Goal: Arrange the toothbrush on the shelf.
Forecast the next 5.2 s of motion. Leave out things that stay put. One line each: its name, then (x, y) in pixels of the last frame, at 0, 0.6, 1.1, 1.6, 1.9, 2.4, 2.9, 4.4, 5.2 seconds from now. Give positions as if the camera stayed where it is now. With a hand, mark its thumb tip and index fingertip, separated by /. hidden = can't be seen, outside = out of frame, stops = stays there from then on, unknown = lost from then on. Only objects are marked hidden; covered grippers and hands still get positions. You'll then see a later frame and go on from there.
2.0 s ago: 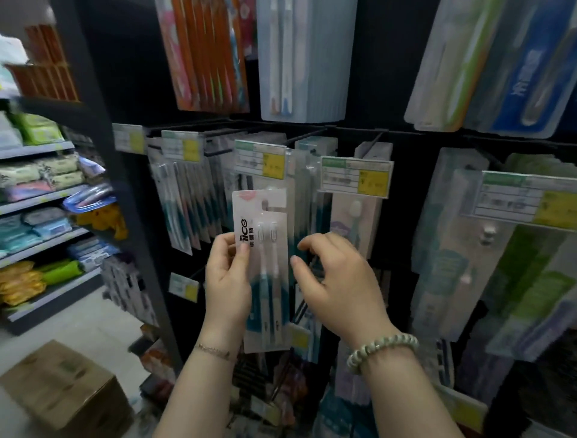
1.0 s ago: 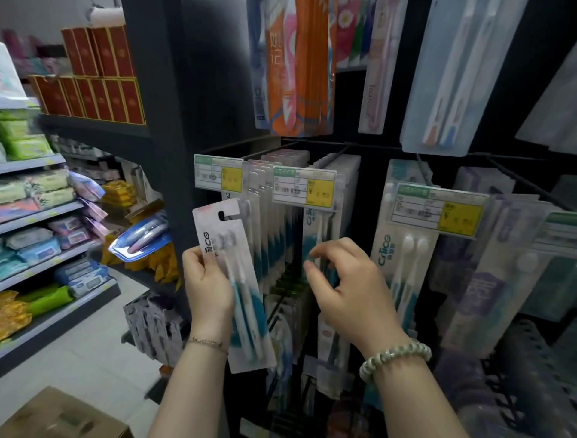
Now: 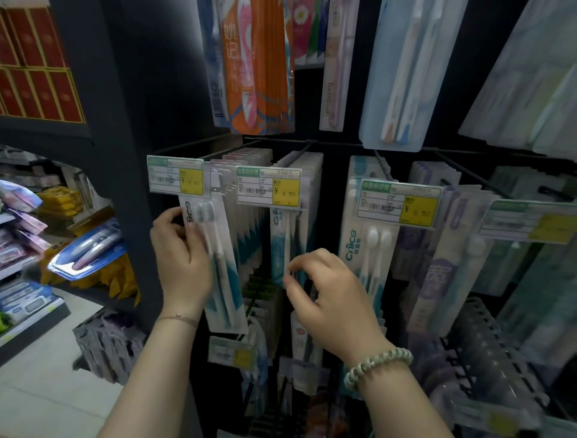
white and teal Cnice twin toothbrush pack: (216, 253) (201, 242) stops
white GUDIAO toothbrush pack: (305, 348) (305, 348) (305, 348) (305, 348) (305, 348) (305, 348) (301, 357) (284, 370) (274, 394)
green and white single toothbrush pack: hidden hidden hidden hidden hidden hidden hidden (312, 346) (309, 382)
left hand: (191, 222)/(182, 209) (233, 279)/(239, 269) (278, 346)/(281, 333) (266, 405)/(267, 386) (264, 414)/(267, 392) (287, 375)/(285, 348) (297, 352)/(294, 357) (279, 352)/(279, 362) (271, 370)/(274, 377)
right hand: (285, 274)/(287, 270) (320, 298)/(320, 289) (306, 333)/(306, 323) (277, 396)/(281, 398) (281, 420)/(286, 424) (316, 385)/(315, 370) (317, 364)/(317, 356) (323, 348)/(318, 361) (320, 373)/(310, 368)

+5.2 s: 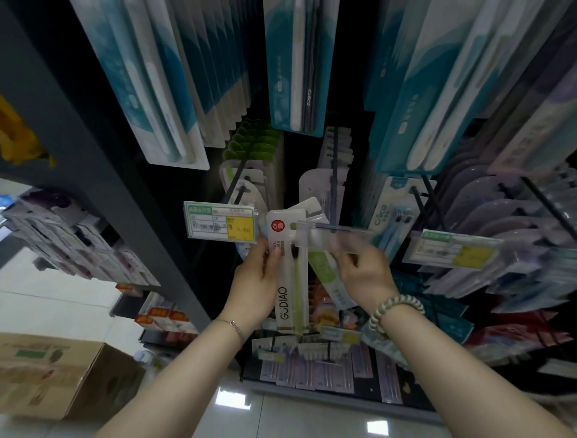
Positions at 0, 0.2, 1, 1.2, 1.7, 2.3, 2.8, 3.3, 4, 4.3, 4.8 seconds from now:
white GUDIAO toothbrush pack: (288, 271) (285, 297) outside hidden hidden hidden hidden hidden hidden hidden hidden
green and white single toothbrush pack: (326, 257) (328, 274) (361, 322) (427, 290) outside outside outside outside outside outside outside
left hand: (279, 247)/(284, 254) (272, 264)/(275, 271) (252, 322)/(261, 325) (306, 284)/(313, 276) (528, 103)/(527, 101) outside outside outside outside outside outside
right hand: (340, 246)/(327, 242) (338, 260)/(336, 270) (387, 311)/(384, 323) (457, 272)/(452, 291) outside outside outside outside outside outside outside

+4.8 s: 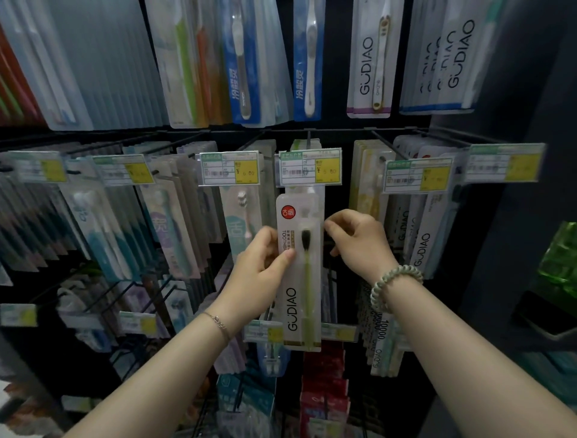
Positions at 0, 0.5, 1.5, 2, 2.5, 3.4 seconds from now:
white GUDIAO toothbrush pack: (299, 273) (367, 264) (464, 230) (449, 227) (449, 227) hidden
left hand: (293, 247)/(297, 245) (353, 238)/(354, 240) (442, 206)/(437, 211) (414, 233)/(410, 216) (331, 283)/(326, 271) (144, 312)/(140, 300)
right hand: (328, 219)/(324, 228) (388, 232)/(397, 243) (463, 243)/(475, 255) (441, 246)/(451, 255) (346, 262)/(351, 262) (179, 290)/(187, 287)

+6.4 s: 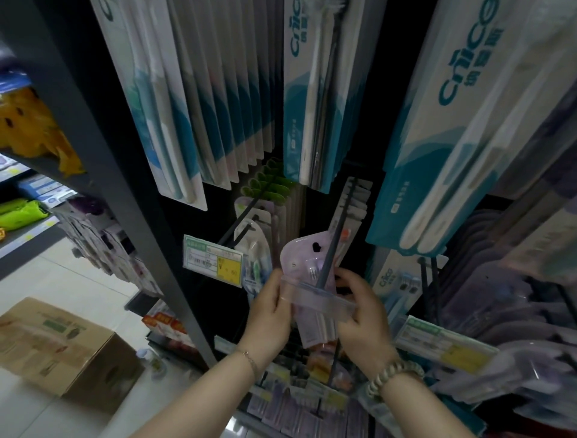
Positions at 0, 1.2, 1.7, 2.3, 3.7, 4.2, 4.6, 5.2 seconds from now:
purple twin toothbrush pack: (311, 289) (210, 317) (189, 340) (222, 375) (469, 378) (482, 379) (481, 378) (486, 366)
oval blue and white toothbrush pack: (254, 257) (248, 275) (230, 317) (291, 371) outside outside outside outside
left hand: (294, 280)/(304, 282) (184, 303)/(192, 311) (159, 333)/(168, 338) (194, 368)/(205, 372) (475, 362)/(495, 369) (492, 365)/(510, 347) (500, 371)/(493, 347) (427, 388)/(416, 378)
right hand: (329, 299)/(329, 269) (263, 261)/(266, 271) (239, 294)/(239, 302) (308, 343)/(307, 360) outside outside outside outside

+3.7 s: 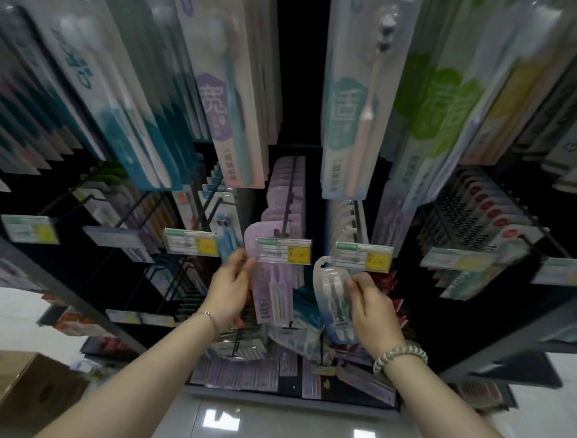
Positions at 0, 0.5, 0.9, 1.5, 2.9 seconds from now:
purple twin toothbrush pack: (270, 273) (280, 270) (282, 271) (285, 263) (285, 263)
oval blue and white toothbrush pack: (335, 301) (359, 291) (355, 297) (345, 266) (345, 266)
left hand: (253, 256)/(263, 256) (265, 255)/(272, 241) (268, 257)/(272, 246) (235, 285)/(230, 282) (265, 293)/(260, 291)
right hand: (349, 281)/(348, 295) (379, 273)/(374, 285) (376, 270)/(366, 266) (371, 269)/(371, 276) (326, 309)/(333, 311)

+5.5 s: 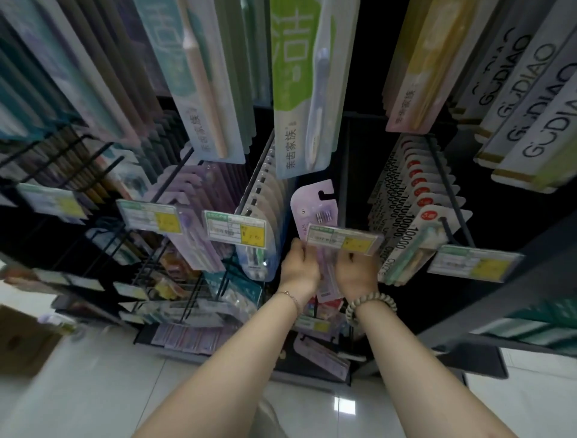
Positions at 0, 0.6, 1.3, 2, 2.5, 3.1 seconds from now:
purple twin toothbrush pack: (320, 239) (304, 291) (175, 310) (160, 254) (175, 245) (168, 229)
left hand: (313, 242)/(315, 243) (298, 284)/(301, 295) (184, 309)/(198, 313) (163, 250)/(174, 262) (170, 259)/(175, 256) (115, 256)/(123, 240)
right hand: (350, 244)/(345, 252) (329, 286)/(320, 301) (217, 302)/(215, 325) (195, 239)/(203, 259) (206, 246)/(207, 263) (155, 264)/(169, 268)

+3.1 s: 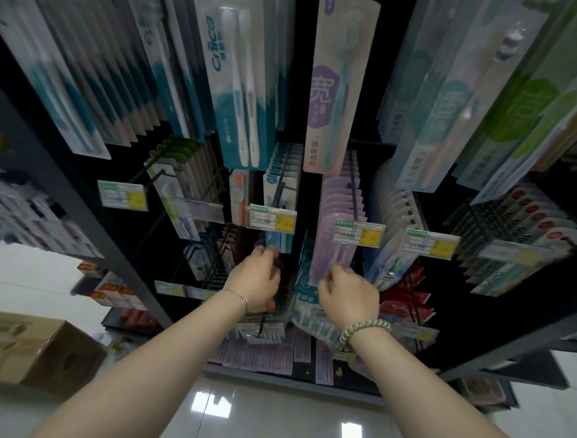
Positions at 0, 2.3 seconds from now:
right hand: (325, 273)/(331, 277) (181, 196)/(186, 199)

